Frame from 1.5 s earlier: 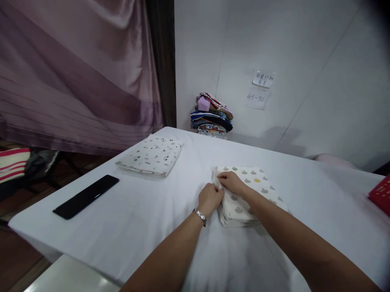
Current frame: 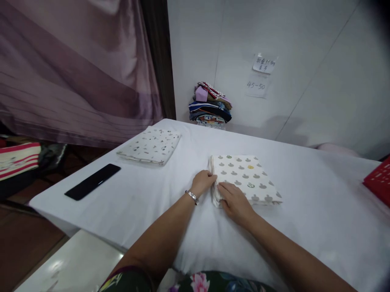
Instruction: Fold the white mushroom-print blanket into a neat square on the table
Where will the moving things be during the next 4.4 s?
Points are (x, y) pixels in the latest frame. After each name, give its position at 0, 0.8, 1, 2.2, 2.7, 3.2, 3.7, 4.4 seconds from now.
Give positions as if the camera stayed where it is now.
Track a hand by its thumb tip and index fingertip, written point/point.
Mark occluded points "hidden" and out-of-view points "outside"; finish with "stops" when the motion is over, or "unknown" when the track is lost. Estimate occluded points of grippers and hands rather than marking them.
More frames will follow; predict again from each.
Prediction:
left hand: (216, 177)/(213, 181) (216, 167)/(211, 169) (216, 157)/(210, 159) (231, 173)/(231, 166) (241, 198)/(246, 190) (232, 170)/(229, 163) (223, 163)/(216, 164) (268, 179)/(265, 177)
right hand: (225, 200)/(215, 188) (223, 205)/(214, 194) (222, 206)/(213, 193) (237, 212)/(226, 201) (281, 201)/(273, 189) (277, 196)/(275, 184) (275, 177)/(274, 170) (278, 184)/(273, 181)

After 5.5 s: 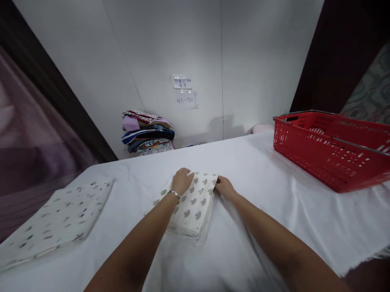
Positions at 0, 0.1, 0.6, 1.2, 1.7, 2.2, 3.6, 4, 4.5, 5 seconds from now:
left hand: (193, 173)/(192, 173) (185, 173)/(183, 170) (179, 169)/(179, 171) (181, 169)/(180, 171) (182, 169)/(183, 171) (182, 169)/(183, 171) (211, 185)/(214, 177) (210, 187)/(213, 178) (210, 178)/(213, 179) (213, 189)/(215, 177)
right hand: (215, 185)/(211, 182) (215, 186)/(211, 181) (214, 186)/(210, 181) (216, 183)/(214, 184) (215, 184)/(216, 183) (219, 180)/(218, 182) (218, 180)/(216, 179) (219, 181)/(217, 180) (218, 181)/(216, 182) (221, 182)/(216, 175)

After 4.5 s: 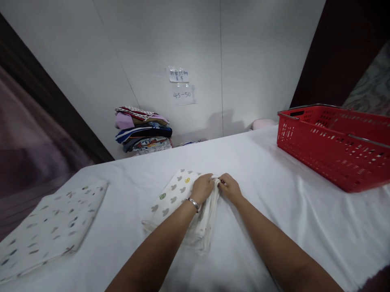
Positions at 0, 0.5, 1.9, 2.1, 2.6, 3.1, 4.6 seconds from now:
white mushroom-print blanket: (183, 204) (186, 206) (189, 214) (186, 213) (186, 210) (186, 207) (184, 210)
left hand: (212, 180)/(215, 181) (215, 193)/(217, 178) (174, 230)/(175, 219) (161, 223)/(161, 211) (155, 219)/(156, 210) (154, 223)/(155, 214) (210, 237)/(205, 223)
right hand: (220, 183)/(218, 184) (223, 183)/(218, 176) (216, 187)/(211, 176) (192, 216)/(191, 199) (217, 190)/(217, 180) (217, 182)/(212, 174) (210, 212)/(216, 220)

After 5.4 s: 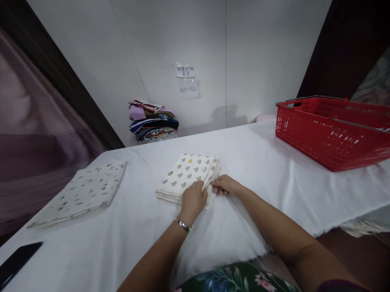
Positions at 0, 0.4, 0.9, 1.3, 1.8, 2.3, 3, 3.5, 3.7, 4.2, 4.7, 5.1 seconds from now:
left hand: (204, 190)/(203, 188) (204, 190)/(205, 191) (201, 188)/(201, 189) (200, 187)/(200, 188) (203, 186)/(201, 190) (203, 190)/(202, 191) (209, 193)/(206, 184) (205, 190)/(207, 182) (209, 184)/(204, 181) (186, 174)/(181, 167) (205, 176)/(206, 169) (209, 192)/(211, 175)

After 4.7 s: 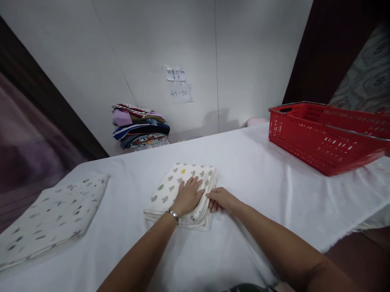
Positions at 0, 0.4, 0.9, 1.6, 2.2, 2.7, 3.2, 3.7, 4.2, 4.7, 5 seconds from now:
left hand: (202, 190)/(203, 181) (208, 209)/(209, 188) (201, 206)/(206, 187) (208, 191)/(206, 183) (194, 185)/(192, 179) (190, 175)/(187, 169) (190, 175)/(187, 170) (195, 178)/(191, 170) (202, 185)/(200, 176) (200, 177)/(197, 169) (199, 177)/(196, 168)
right hand: (206, 195)/(208, 201) (206, 195)/(209, 204) (216, 181)/(211, 181) (212, 187)/(208, 188) (211, 191)/(209, 192) (210, 190)/(210, 192) (215, 192)/(210, 195) (213, 202)/(212, 204) (215, 198)/(208, 199) (215, 184)/(210, 184) (217, 182)/(211, 184)

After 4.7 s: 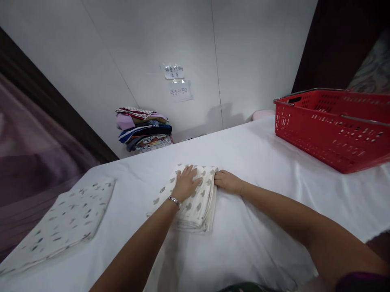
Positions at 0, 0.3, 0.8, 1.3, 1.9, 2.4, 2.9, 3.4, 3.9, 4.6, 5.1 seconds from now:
left hand: (200, 179)/(197, 171) (199, 178)/(196, 169) (214, 185)/(206, 184) (206, 188)/(205, 189) (206, 189)/(205, 189) (205, 190)/(205, 188) (210, 189)/(207, 191) (205, 183)/(206, 188) (208, 182)/(207, 187) (203, 197)/(200, 182) (205, 202)/(202, 186)
right hand: (215, 186)/(211, 186) (218, 184)/(212, 186) (214, 182)/(215, 185) (214, 184)/(214, 188) (212, 187)/(213, 190) (214, 188)/(217, 190) (212, 186)/(213, 189) (209, 187)/(213, 188) (210, 188)/(212, 189) (212, 192)/(215, 191) (197, 186)/(196, 176)

